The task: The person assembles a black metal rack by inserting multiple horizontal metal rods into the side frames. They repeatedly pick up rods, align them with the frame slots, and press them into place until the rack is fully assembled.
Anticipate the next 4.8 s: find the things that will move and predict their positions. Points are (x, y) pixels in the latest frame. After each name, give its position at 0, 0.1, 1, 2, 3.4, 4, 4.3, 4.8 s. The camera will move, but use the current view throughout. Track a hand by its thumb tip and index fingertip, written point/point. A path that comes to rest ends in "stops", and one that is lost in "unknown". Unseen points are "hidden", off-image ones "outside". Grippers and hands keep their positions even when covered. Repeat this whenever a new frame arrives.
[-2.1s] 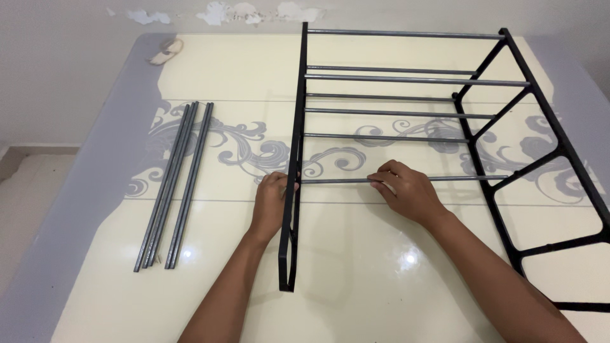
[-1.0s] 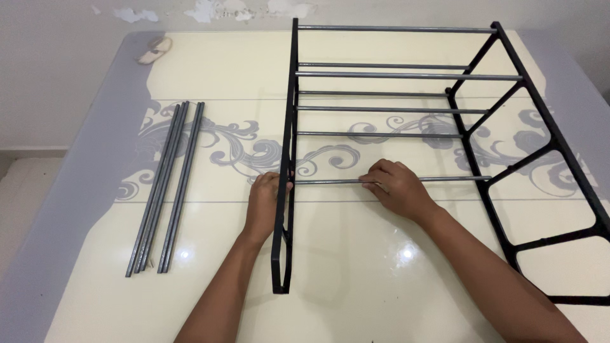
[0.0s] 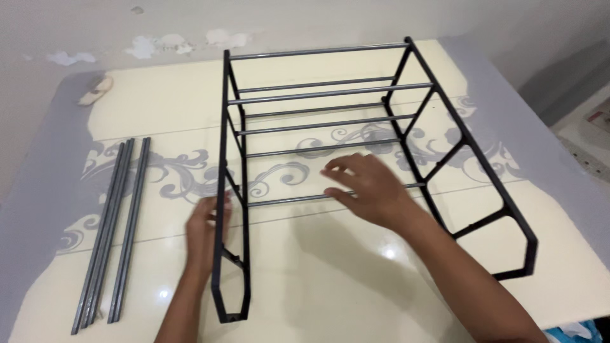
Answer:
left hand: (227, 206)/(226, 196) (192, 206)/(192, 195) (384, 202)/(389, 187) (364, 200)/(373, 192) (389, 198)/(388, 184) (146, 215)/(143, 209) (150, 237)/(131, 229) (141, 242)/(121, 234)
right hand: (324, 192)/(321, 174) (380, 193)/(378, 165) (422, 188)/(424, 182) (423, 186)/(423, 182) (520, 170)/(515, 162) (330, 212)/(329, 203) (257, 220)/(251, 212) (269, 204)/(265, 193)

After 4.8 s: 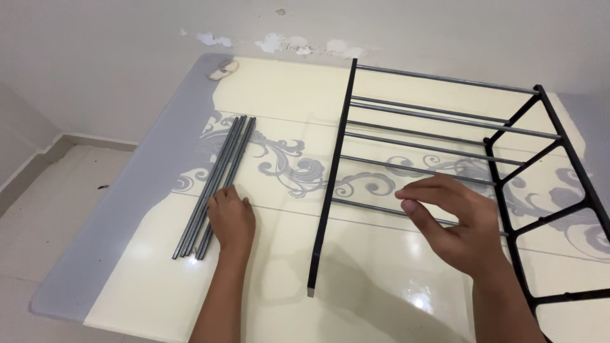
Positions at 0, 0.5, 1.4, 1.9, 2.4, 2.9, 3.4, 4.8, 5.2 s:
gray metal rod: (228, 188) (227, 187) (286, 161) (398, 171) (441, 171) (432, 189) (429, 187) (472, 200) (472, 200)
left hand: (245, 201)/(233, 189) (243, 200)/(230, 187) (277, 173)/(277, 163) (373, 175)/(384, 167) (320, 159)/(324, 147) (337, 190)/(337, 182) (337, 187)/(336, 181) (310, 151)/(314, 147) (543, 321)/(549, 299)
right hand: (402, 203)/(403, 193) (413, 193)/(413, 185) (381, 204)/(379, 190) (401, 177)/(401, 165) (428, 173)/(432, 175) (412, 190)/(413, 192) (410, 189)/(411, 191) outside outside

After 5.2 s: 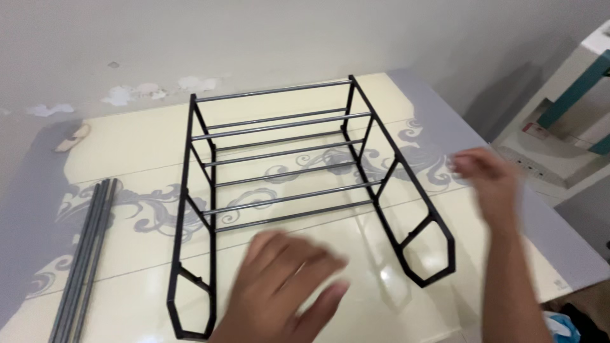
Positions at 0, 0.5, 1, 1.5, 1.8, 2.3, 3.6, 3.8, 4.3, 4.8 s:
gray metal rod: (293, 197) (300, 209) (297, 209) (298, 209) (299, 209) (298, 209) (297, 202) stops
gray metal rod: (95, 264) (95, 264) (95, 264) (95, 264) (95, 264) (95, 264) (95, 264) (95, 264) (95, 264) (119, 265)
left hand: (336, 287)/(330, 268) (356, 201)/(356, 185) (353, 200)/(355, 197) (353, 201)/(354, 197) (353, 199)/(354, 197) (354, 199)/(356, 197) (328, 197)/(321, 181) (271, 233)/(260, 208) (118, 293)/(92, 284) (122, 310)/(105, 294)
right hand: (464, 169)/(461, 168) (385, 198)/(384, 190) (385, 196)/(383, 189) (386, 196)/(383, 188) (385, 196)/(383, 188) (384, 196)/(383, 190) (409, 189)/(405, 176) (505, 183)/(483, 176) (300, 286)/(291, 286) (197, 267)/(192, 267)

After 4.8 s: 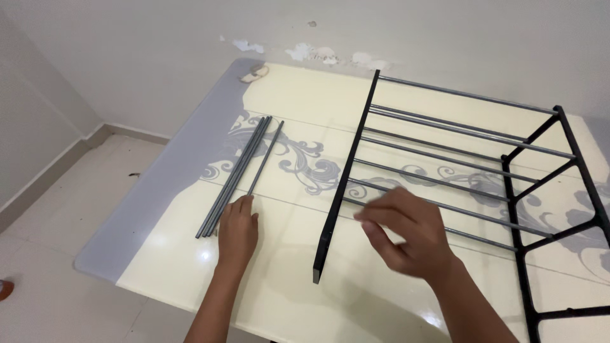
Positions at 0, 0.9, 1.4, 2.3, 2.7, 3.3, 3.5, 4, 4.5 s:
gray metal rod: (255, 181) (301, 164) (426, 177) (462, 173) (468, 181) (473, 187) (473, 188) (489, 187) (489, 187)
left hand: (254, 217)/(249, 199) (289, 177)/(296, 160) (391, 181)/(396, 171) (354, 160)/(352, 151) (354, 159)/(352, 151) (354, 160)/(352, 152) (353, 160)/(352, 152) (400, 219)/(399, 204) (554, 292)/(559, 267)
right hand: (364, 220)/(363, 218) (384, 185)/(390, 159) (400, 180)/(400, 169) (422, 167)/(423, 167) (421, 172)/(423, 168) (415, 175)/(420, 175) (415, 173)/(422, 176) (601, 255)/outside outside

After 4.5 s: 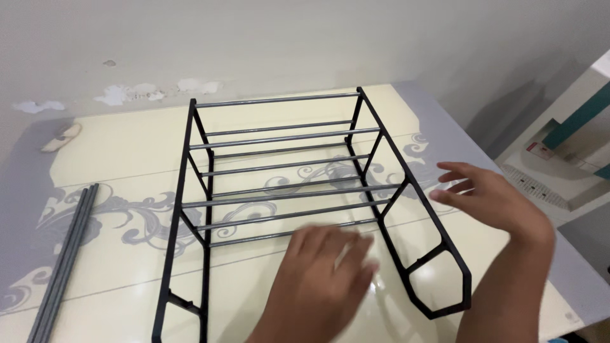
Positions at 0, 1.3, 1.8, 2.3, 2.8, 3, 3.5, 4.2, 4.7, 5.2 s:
left hand: (368, 268)/(363, 243) (331, 194)/(347, 185) (332, 193)/(348, 185) (333, 193)/(348, 185) (304, 279)/(285, 218) (200, 184)/(162, 143) (171, 160)/(179, 146) (189, 185)/(203, 185) (146, 171)/(180, 154) (171, 186)/(195, 179)
right hand: (430, 189)/(440, 167) (414, 189)/(414, 166) (415, 190)/(414, 166) (413, 186)/(411, 166) (419, 147)/(404, 139) (424, 133)/(403, 125) (415, 136)/(388, 128) (392, 161)/(369, 164) (436, 140)/(396, 132) (415, 142)/(382, 140)

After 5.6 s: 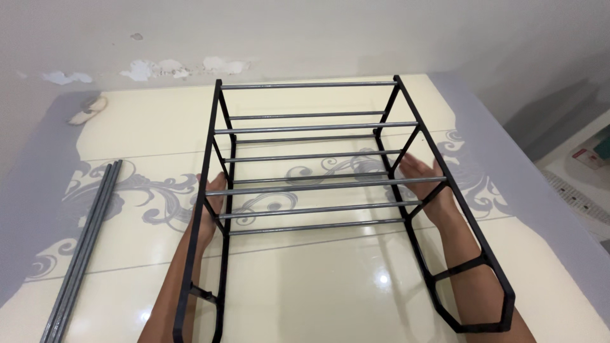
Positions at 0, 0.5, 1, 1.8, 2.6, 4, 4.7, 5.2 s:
gray metal rod: (90, 251) (90, 251) (90, 251) (90, 251) (83, 254) (117, 219) (283, 204) (325, 259)
left hand: (206, 175)/(224, 176) (199, 166)/(214, 156) (211, 190)/(216, 171) (117, 155)/(138, 149) (108, 213)/(100, 217) (145, 182)/(143, 180) (201, 237)/(197, 221) (244, 290)/(238, 268)
right hand: (443, 153)/(406, 156) (450, 152)/(423, 141) (441, 169)/(413, 155) (498, 234)/(488, 194) (279, 256)/(266, 232) (251, 240)/(237, 209) (356, 186)/(358, 176) (334, 258)/(328, 244)

